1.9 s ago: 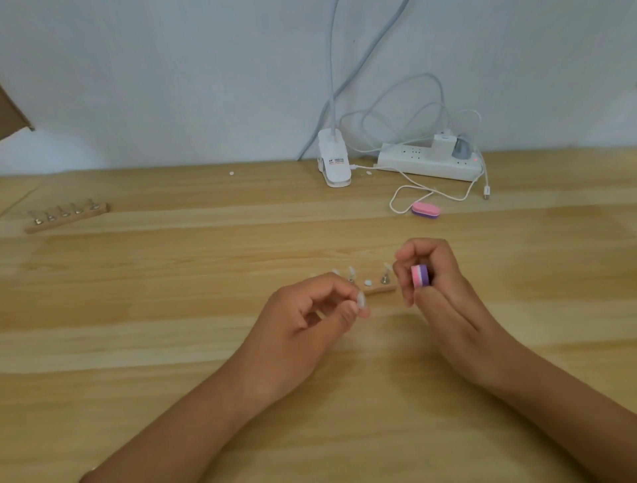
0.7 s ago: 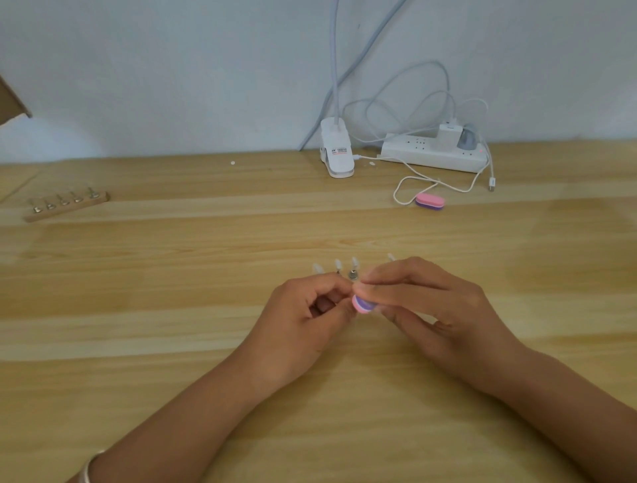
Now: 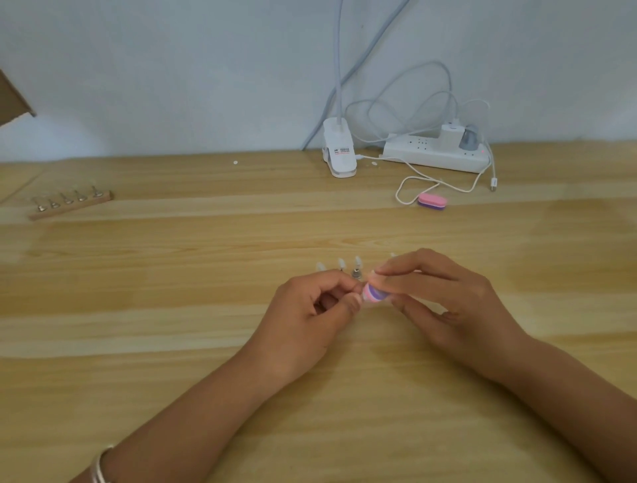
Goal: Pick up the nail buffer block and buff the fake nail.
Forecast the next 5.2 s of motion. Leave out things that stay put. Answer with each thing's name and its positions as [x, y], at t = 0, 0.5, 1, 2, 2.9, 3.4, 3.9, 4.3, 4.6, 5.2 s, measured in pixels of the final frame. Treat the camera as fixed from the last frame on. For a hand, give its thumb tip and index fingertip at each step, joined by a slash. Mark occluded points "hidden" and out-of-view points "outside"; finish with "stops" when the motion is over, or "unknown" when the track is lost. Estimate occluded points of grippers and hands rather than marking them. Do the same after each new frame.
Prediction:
pink and purple nail buffer block: [374, 293] [370, 293] [362, 303] [382, 279] [380, 282] [366, 300] [362, 309] [372, 291] [361, 298] [363, 302]
clear fake nail: [361, 298] [358, 285] [357, 283] [364, 282] [364, 283] hidden hidden hidden hidden hidden
left hand: [360, 298]/[370, 301] [354, 284]/[365, 286] [350, 284]/[366, 284] [361, 284]/[373, 295] [362, 287]/[375, 307] [363, 287]/[365, 315] [360, 285]/[358, 315] [361, 282]/[364, 313] [368, 287]/[366, 316] [365, 290]/[380, 307]
right hand: [392, 290]/[372, 274] [389, 284]/[370, 273] [381, 292]/[363, 280] [395, 277]/[386, 263] [392, 280]/[382, 272] [390, 284]/[372, 275] [386, 290]/[366, 282] [390, 281]/[371, 269] [380, 284]/[363, 271] [379, 290]/[363, 282]

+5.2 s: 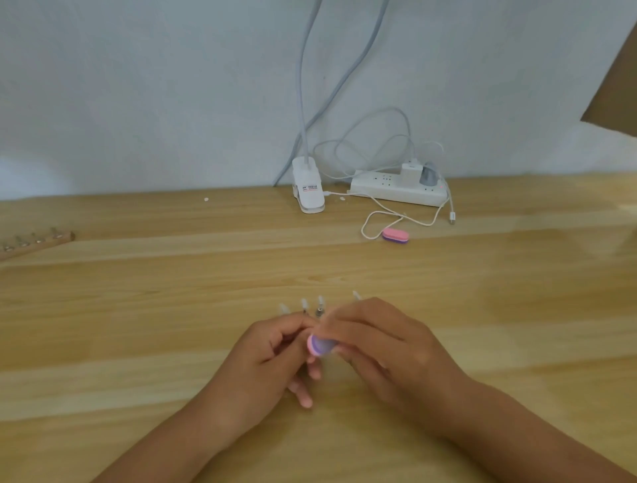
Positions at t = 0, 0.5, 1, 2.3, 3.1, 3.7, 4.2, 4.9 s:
pink and purple nail buffer block: [320, 345] [356, 298] [332, 328] [332, 318] [324, 336] [327, 339] [354, 302] [327, 342]
clear fake nail: hidden [323, 330] [318, 325] [322, 325] hidden hidden [313, 316] hidden
left hand: [324, 332]/[338, 349] [320, 335]/[332, 342] [312, 331]/[321, 324] [320, 333]/[326, 329] [317, 332]/[329, 326] [319, 332]/[328, 326] [313, 318]/[323, 330] [313, 330]/[324, 357]
right hand: [338, 331]/[320, 325] [365, 303]/[356, 286] [351, 320]/[330, 313] [332, 327]/[321, 298] [320, 353]/[319, 312] [325, 354]/[326, 314] [346, 319]/[351, 287] [331, 346]/[327, 316]

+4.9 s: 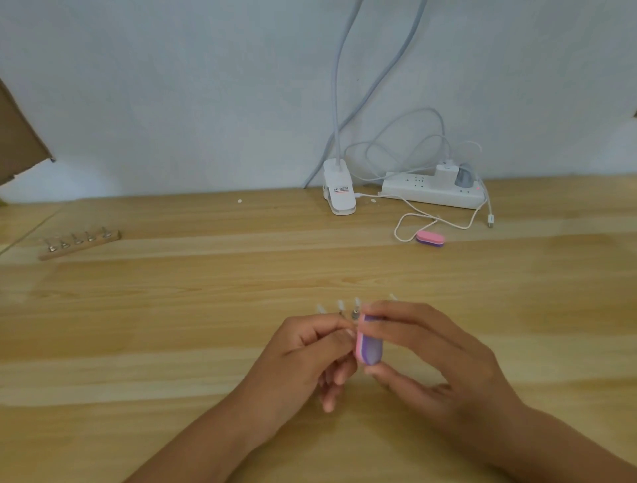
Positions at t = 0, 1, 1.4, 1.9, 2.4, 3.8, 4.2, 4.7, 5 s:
pink and purple nail buffer block: [369, 345] [365, 345] [371, 335] [365, 349] [376, 331] [376, 324] [375, 327] [381, 320] [371, 331]
left hand: [355, 332]/[366, 359] [352, 327]/[355, 359] [351, 325]/[356, 357] [353, 326]/[357, 357] [354, 325]/[357, 357] [356, 330]/[359, 330] [359, 338]/[362, 329] [353, 332]/[363, 327] [356, 338]/[369, 331]
right hand: [373, 349]/[368, 318] [366, 355]/[360, 322] [371, 346]/[365, 316] [366, 350]/[364, 322] [376, 339]/[373, 311] [370, 338]/[371, 306] [371, 342]/[373, 320] [377, 330]/[382, 316] [368, 340]/[372, 318]

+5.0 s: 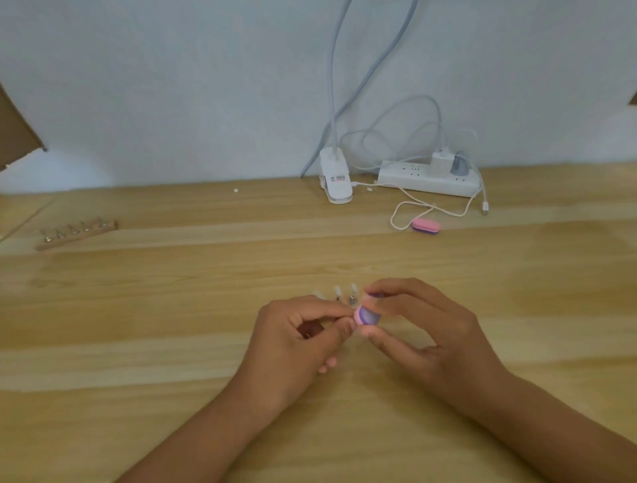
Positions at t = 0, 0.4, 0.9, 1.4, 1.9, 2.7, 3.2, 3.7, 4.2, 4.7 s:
pink and purple nail buffer block: [367, 315] [358, 331] [365, 321] [367, 315] [372, 317] [373, 315] [379, 307] [381, 307] [375, 322] [374, 315]
left hand: [352, 322]/[365, 315] [349, 317]/[363, 309] [350, 313]/[359, 304] [353, 313]/[361, 314] [361, 316]/[371, 322] [347, 314]/[364, 332] [347, 315]/[358, 335] [347, 309]/[355, 334] [356, 312]/[362, 340] [351, 308]/[357, 336]
right hand: [364, 323]/[368, 303] [359, 334]/[358, 318] [367, 325]/[365, 311] [370, 326]/[367, 300] [375, 325]/[374, 300] [374, 321]/[376, 312] [380, 310]/[382, 304] [381, 314]/[380, 298] [373, 325]/[372, 307] [374, 317]/[372, 304]

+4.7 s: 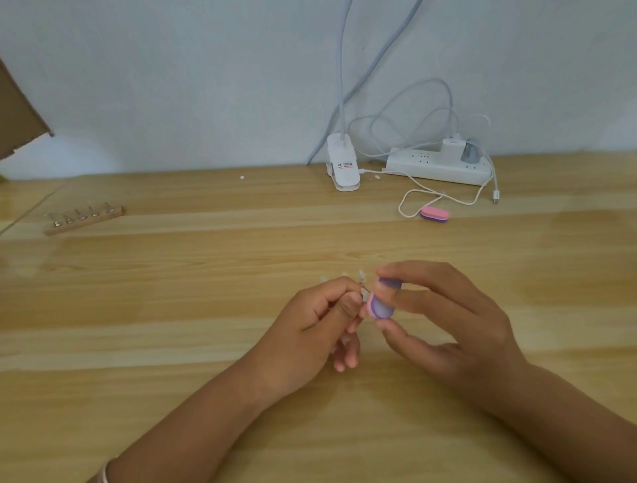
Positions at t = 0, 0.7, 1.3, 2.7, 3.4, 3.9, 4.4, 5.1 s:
pink and purple nail buffer block: [382, 301] [382, 298] [371, 316] [381, 295] [370, 313] [391, 290] [377, 311] [368, 314]
left hand: [359, 293]/[365, 321] [365, 302]/[378, 312] [355, 304]/[372, 304] [362, 299]/[371, 297] [362, 297]/[372, 298] [369, 297]/[374, 310] [362, 296]/[376, 315] [357, 298]/[376, 309]
right hand: [383, 302]/[381, 290] [386, 305]/[385, 286] [371, 315]/[375, 296] [382, 305]/[390, 289] [375, 314]/[374, 294] [393, 295]/[392, 280] [377, 309]/[375, 291] [376, 315]/[370, 302]

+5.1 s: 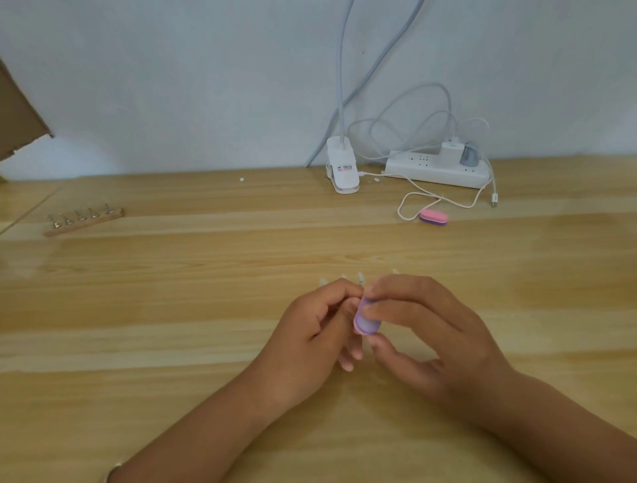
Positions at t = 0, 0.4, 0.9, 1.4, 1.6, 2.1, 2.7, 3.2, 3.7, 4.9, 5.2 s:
pink and purple nail buffer block: [367, 316] [384, 297] [375, 310] [381, 306] [385, 302] [382, 310] [374, 321] [390, 298] [387, 294] [382, 299] [383, 300]
clear fake nail: hidden [365, 294] [363, 294] [366, 295] [368, 295] [368, 302] [366, 299] [365, 297] [374, 305] [366, 294] [366, 293]
left hand: [357, 300]/[376, 311] [360, 296]/[375, 321] [363, 295]/[379, 318] [363, 296]/[376, 317] [364, 299]/[379, 314] [374, 304]/[389, 316] [374, 305]/[383, 308] [369, 305]/[366, 304] [369, 310]/[376, 312] [362, 300]/[368, 295] [364, 300]/[372, 297]
right hand: [375, 316]/[369, 304] [388, 308]/[391, 297] [380, 316]/[388, 302] [383, 310]/[379, 286] [388, 303]/[386, 282] [385, 315]/[387, 293] [378, 318]/[374, 301] [394, 299]/[392, 286] [391, 303]/[389, 289] [385, 307]/[389, 295] [388, 307]/[389, 294]

